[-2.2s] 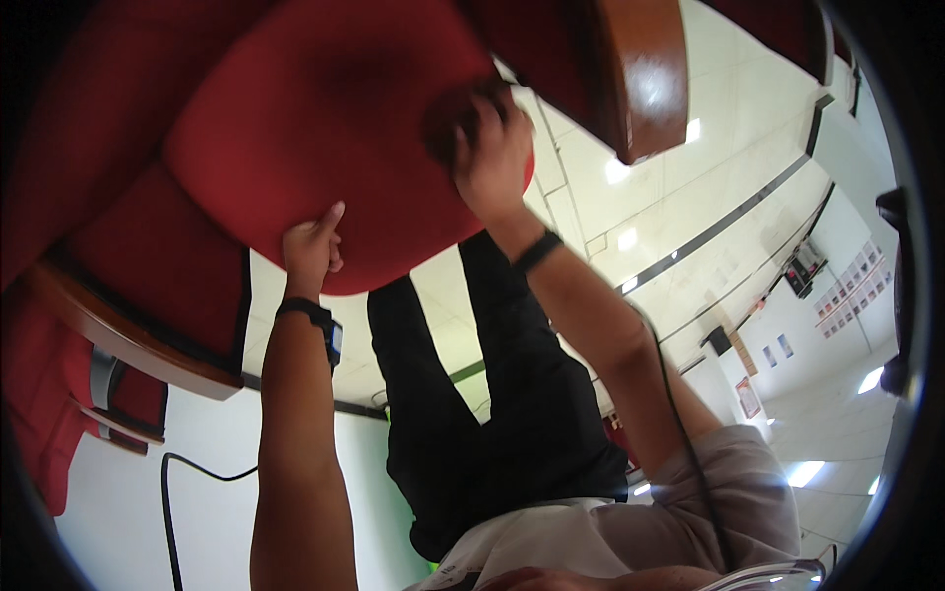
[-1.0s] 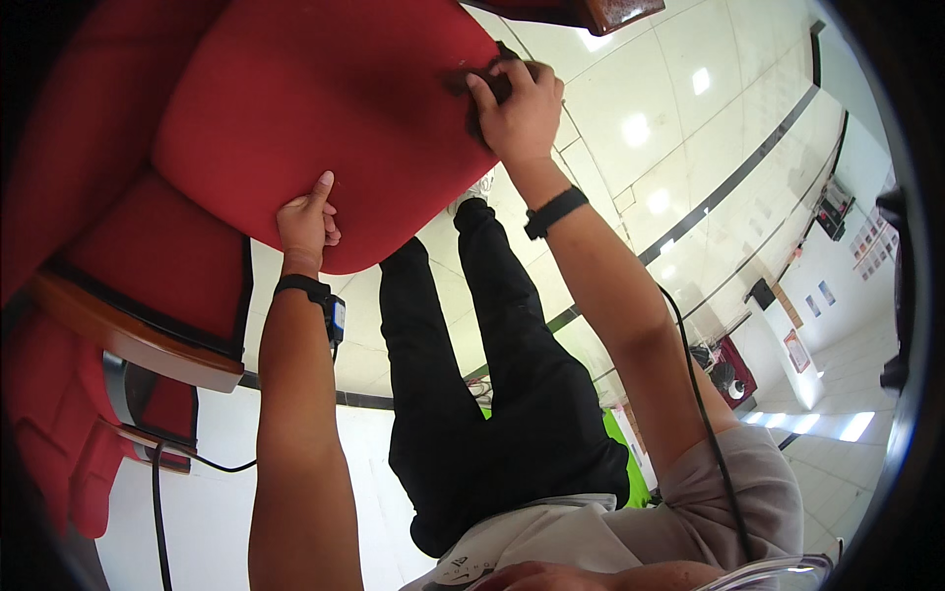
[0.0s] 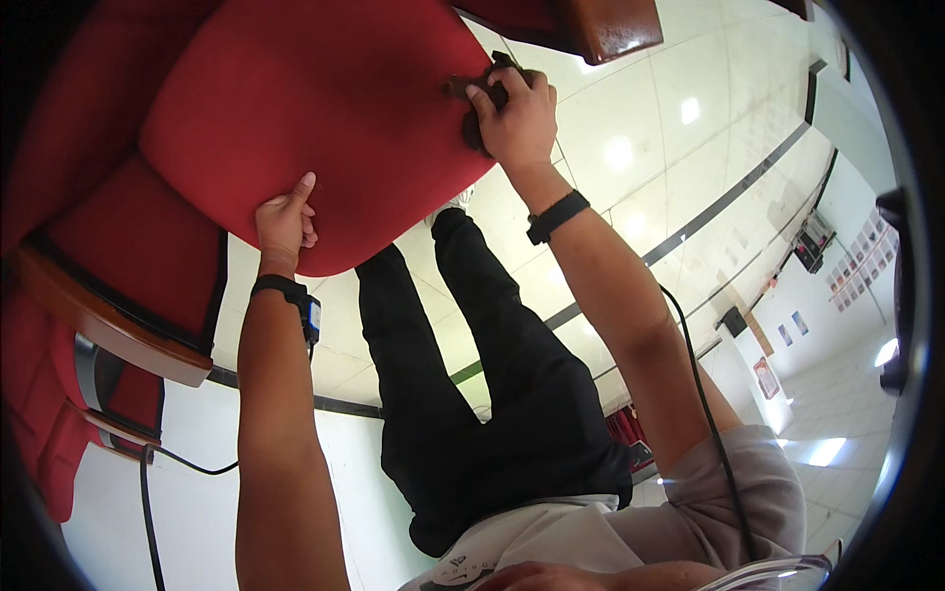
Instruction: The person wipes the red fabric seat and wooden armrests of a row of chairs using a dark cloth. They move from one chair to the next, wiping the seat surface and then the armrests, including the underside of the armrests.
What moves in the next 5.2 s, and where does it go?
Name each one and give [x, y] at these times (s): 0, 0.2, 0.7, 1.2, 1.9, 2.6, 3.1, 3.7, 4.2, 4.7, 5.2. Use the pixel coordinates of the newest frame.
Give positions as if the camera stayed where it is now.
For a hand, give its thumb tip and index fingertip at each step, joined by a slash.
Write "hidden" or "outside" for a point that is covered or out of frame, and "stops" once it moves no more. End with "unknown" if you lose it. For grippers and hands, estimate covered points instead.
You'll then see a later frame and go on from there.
dark brown cloth: [489, 93] [475, 75] [476, 85] [482, 100] [463, 75] [465, 76] [477, 83] [464, 72] [463, 70] [471, 76] [489, 120]
right hand: [469, 89]/[490, 77] [463, 70]/[480, 60] [460, 80]/[479, 71] [467, 103]/[483, 96] [452, 73]/[477, 68] [450, 68]/[483, 65] [462, 80]/[490, 72] [456, 71]/[481, 61] [456, 69]/[479, 59] [459, 80]/[483, 71] [472, 129]/[492, 124]

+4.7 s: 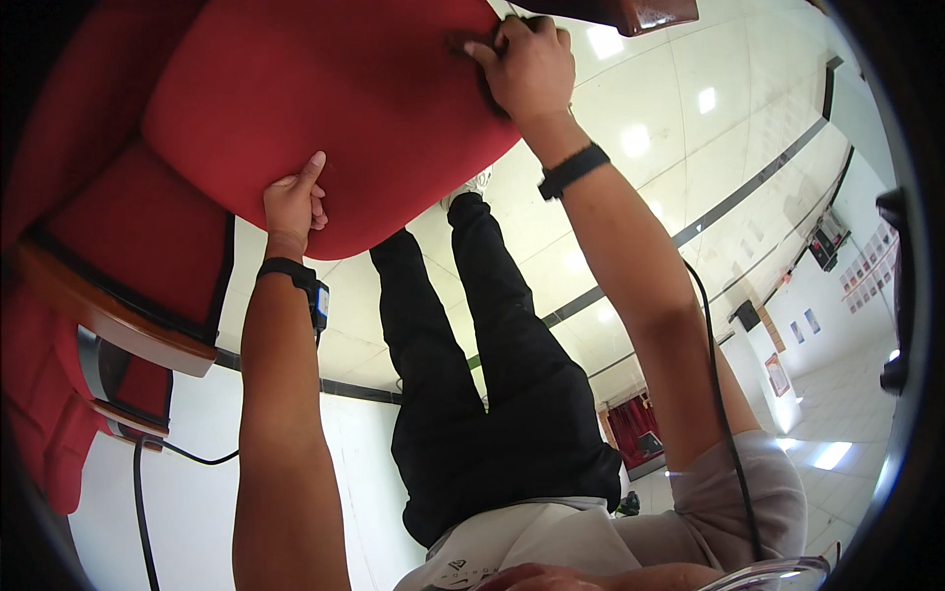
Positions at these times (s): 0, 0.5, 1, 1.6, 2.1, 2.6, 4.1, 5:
dark brown cloth: [489, 52] [508, 97] [373, 90] [283, 50] [323, 44] [361, 82] [320, 7] [327, 14]
left hand: [321, 152]/[312, 192] [323, 151]/[316, 192] [324, 152]/[316, 191] [326, 153]/[324, 193] stops
right hand: [476, 55]/[502, 46] [491, 106]/[512, 102] [366, 131]/[355, 109] [299, 75]/[303, 41] [335, 87]/[337, 55] [360, 115]/[362, 79] outside [320, 2]/outside

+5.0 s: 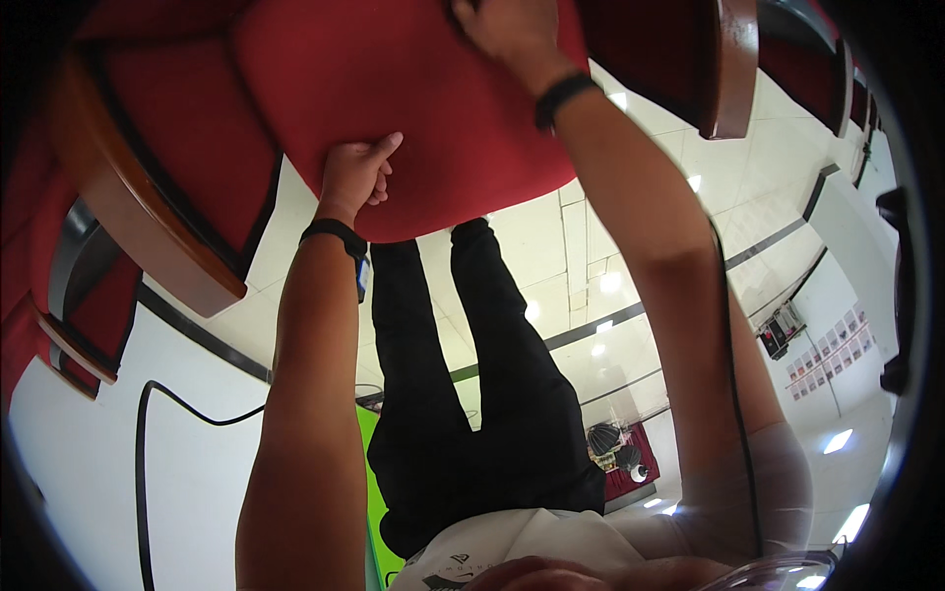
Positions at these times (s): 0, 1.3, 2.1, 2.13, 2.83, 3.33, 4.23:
dark brown cloth: [456, 12] [306, 14] outside outside outside [268, 57] hidden
red folding chair seat: [413, 95] [411, 74] [414, 79] [414, 80] [406, 77] [427, 78] [413, 89]
right hand: outside [321, 14]/outside outside outside outside [270, 46]/[260, 27] [246, 51]/[228, 39]

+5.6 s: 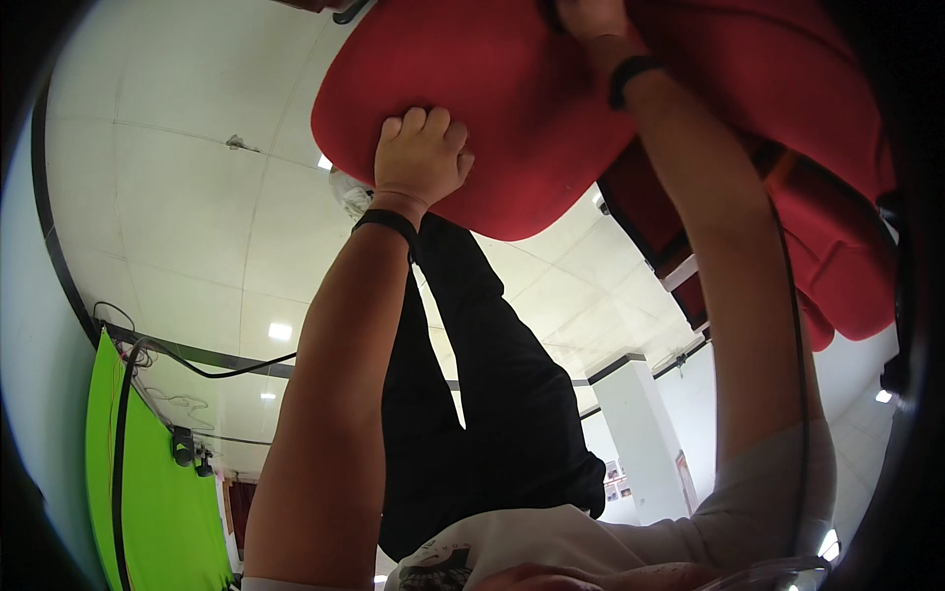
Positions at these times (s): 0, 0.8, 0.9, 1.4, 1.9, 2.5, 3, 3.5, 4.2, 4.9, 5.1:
dark brown cloth: [554, 13] [439, 58] [438, 58] [406, 76] [433, 112] [435, 98] [518, 46] [545, 52] [543, 34] [438, 165] [492, 121]
red folding chair seat: [477, 100] [503, 94] [505, 94] [499, 90] [497, 85] [496, 91] [494, 96] [490, 97] [489, 95] [497, 93] [497, 95]
left hand: [458, 151]/[453, 142] [369, 115]/[374, 145] [362, 103]/[370, 128] [352, 113]/[367, 141] [348, 115]/[365, 142] [348, 115]/[363, 143] stops
right hand: outside [441, 94]/[454, 43] [433, 95]/[452, 46] [437, 118]/[430, 83] [425, 161]/[431, 125] [427, 145]/[442, 118] [488, 65]/[520, 52] [543, 55]/[573, 43] [559, 12]/outside [447, 185]/[455, 135] [498, 125]/[520, 100]

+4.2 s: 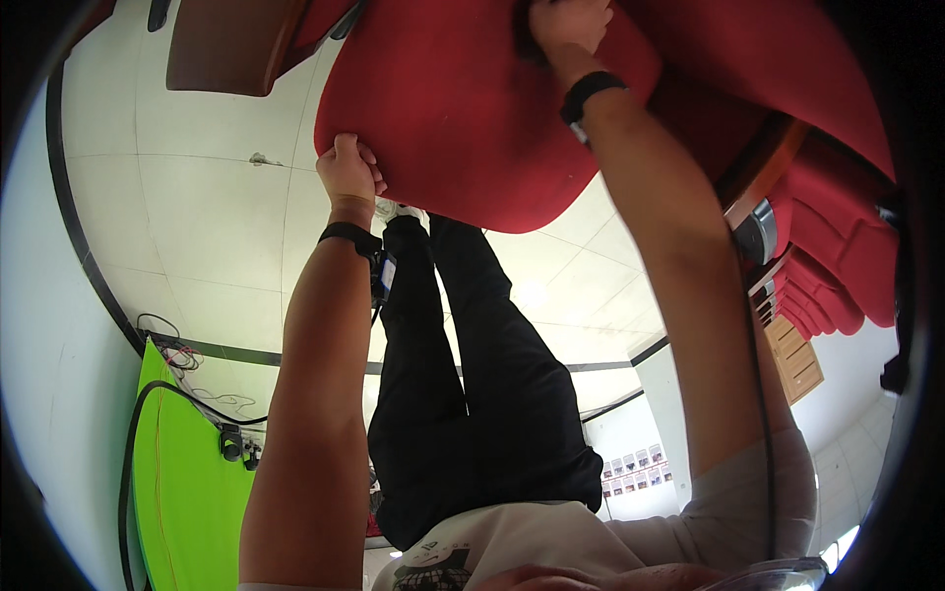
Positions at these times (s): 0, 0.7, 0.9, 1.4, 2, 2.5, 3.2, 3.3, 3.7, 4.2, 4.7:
dark brown cloth: [530, 25] [440, 171] [480, 127] [473, 85] [448, 75] [410, 102] [534, 49] [556, 35] [386, 110] [401, 57] outside
right hand: [541, 1]/outside [450, 189]/[454, 140] [485, 130]/[507, 100] [491, 82]/[511, 96] [452, 78]/[501, 37] [424, 135]/[407, 99] [535, 60]/[548, 45] [561, 34]/[582, 23] [384, 142]/[389, 113] [401, 90]/[402, 67] outside

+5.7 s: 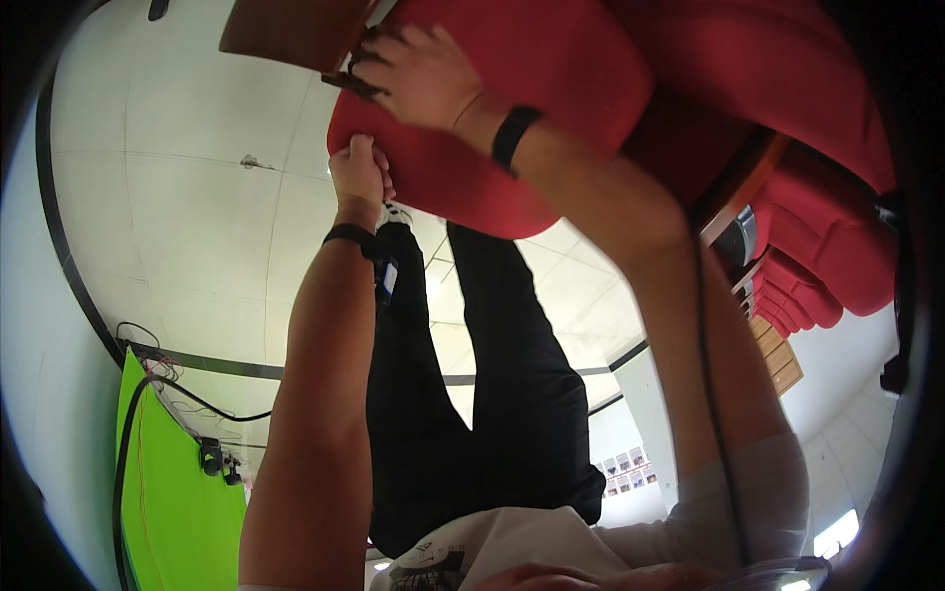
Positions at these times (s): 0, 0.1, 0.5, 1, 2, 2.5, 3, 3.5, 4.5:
dark brown cloth: [359, 71] [421, 15] outside [388, 30] [278, 133] [369, 158] [468, 7] outside outside
red folding chair seat: [492, 106] [488, 110] [479, 105] [485, 100] [481, 106] [504, 89] [605, 18] [641, 27] [641, 27]
left hand: [366, 134]/[379, 162] [366, 134]/[378, 162] [366, 134]/[381, 163] [362, 133]/[380, 160] [461, 199]/[445, 206] [523, 183]/[461, 166] [589, 107]/[544, 124] [538, 128]/[531, 114] [497, 78]/[489, 59]
right hand: [374, 89]/[366, 73] [437, 16]/outside outside outside [282, 136]/[291, 117] [377, 199]/[378, 193] [500, 27]/[484, 11] outside outside

